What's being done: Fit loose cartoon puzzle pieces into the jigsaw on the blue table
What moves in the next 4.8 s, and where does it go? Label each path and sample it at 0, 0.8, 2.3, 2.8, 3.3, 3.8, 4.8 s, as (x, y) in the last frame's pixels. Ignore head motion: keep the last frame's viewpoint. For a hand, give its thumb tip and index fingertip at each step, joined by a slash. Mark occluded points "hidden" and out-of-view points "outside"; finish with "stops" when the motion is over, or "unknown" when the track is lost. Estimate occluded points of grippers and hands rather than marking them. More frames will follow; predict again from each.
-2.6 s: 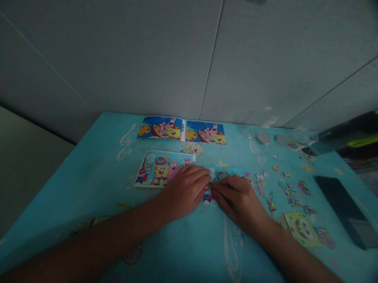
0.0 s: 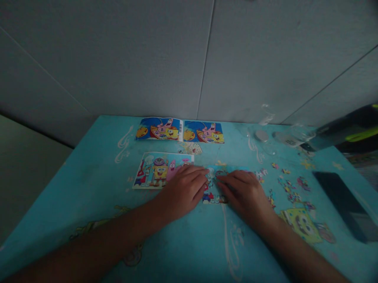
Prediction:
right hand: (221, 185)/(217, 181) (218, 184)/(215, 184) (214, 190)/(210, 189) (217, 188)/(213, 185) stops

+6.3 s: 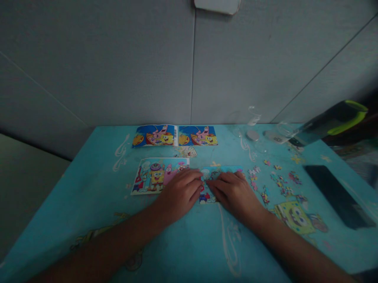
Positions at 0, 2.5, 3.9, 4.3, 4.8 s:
small red and blue puzzle piece: hidden hidden hidden (309, 198) (283, 193)
right hand: (212, 187)/(209, 187) (112, 259)/(103, 249) (279, 275)/outside (315, 201)/(313, 215) (291, 197)/(286, 195)

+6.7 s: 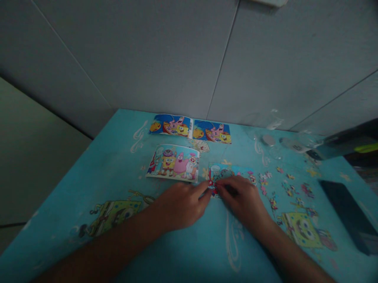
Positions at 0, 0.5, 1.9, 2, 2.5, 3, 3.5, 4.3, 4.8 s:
small red and blue puzzle piece: (216, 186) (215, 186) (224, 181) (225, 179) (221, 179) (220, 183) (219, 188) (216, 186) (215, 183)
left hand: (204, 201)/(211, 193) (205, 201)/(211, 192) (200, 201)/(208, 192) stops
right hand: (220, 186)/(216, 187) (220, 186)/(216, 187) (229, 178)/(227, 179) (229, 178)/(227, 179) (227, 183)/(221, 181) (225, 187)/(220, 186) (225, 193)/(219, 189) (221, 189)/(215, 186) (220, 189)/(213, 187)

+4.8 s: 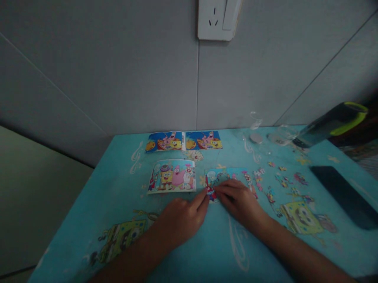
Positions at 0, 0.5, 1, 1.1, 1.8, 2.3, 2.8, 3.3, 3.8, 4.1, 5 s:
small red and blue puzzle piece: (213, 190) (213, 192) (213, 191) (212, 190) (219, 183) (214, 190) (215, 193) (214, 192) (214, 192) stops
right hand: (218, 195)/(212, 194) (222, 202)/(211, 198) (222, 201)/(211, 195) (222, 200)/(211, 194) (223, 186)/(220, 183) (220, 197)/(212, 192) (221, 198)/(215, 196) (219, 197)/(213, 196) (222, 201)/(214, 196) (222, 202)/(214, 197) (220, 204)/(214, 200)

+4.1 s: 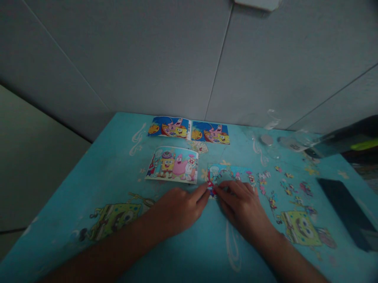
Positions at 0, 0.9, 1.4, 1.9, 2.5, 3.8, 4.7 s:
small pink puzzle piece: hidden hidden hidden hidden hidden (311, 192) (284, 182)
left hand: (199, 202)/(207, 192) (195, 201)/(205, 192) (194, 200)/(205, 193) (190, 199)/(202, 196) (190, 200)/(202, 196) unknown
right hand: (221, 197)/(214, 191) (220, 199)/(213, 194) (217, 200)/(212, 198) (217, 201)/(214, 201) (222, 201)/(217, 199) (314, 197)/(310, 190) (289, 191)/(283, 180)

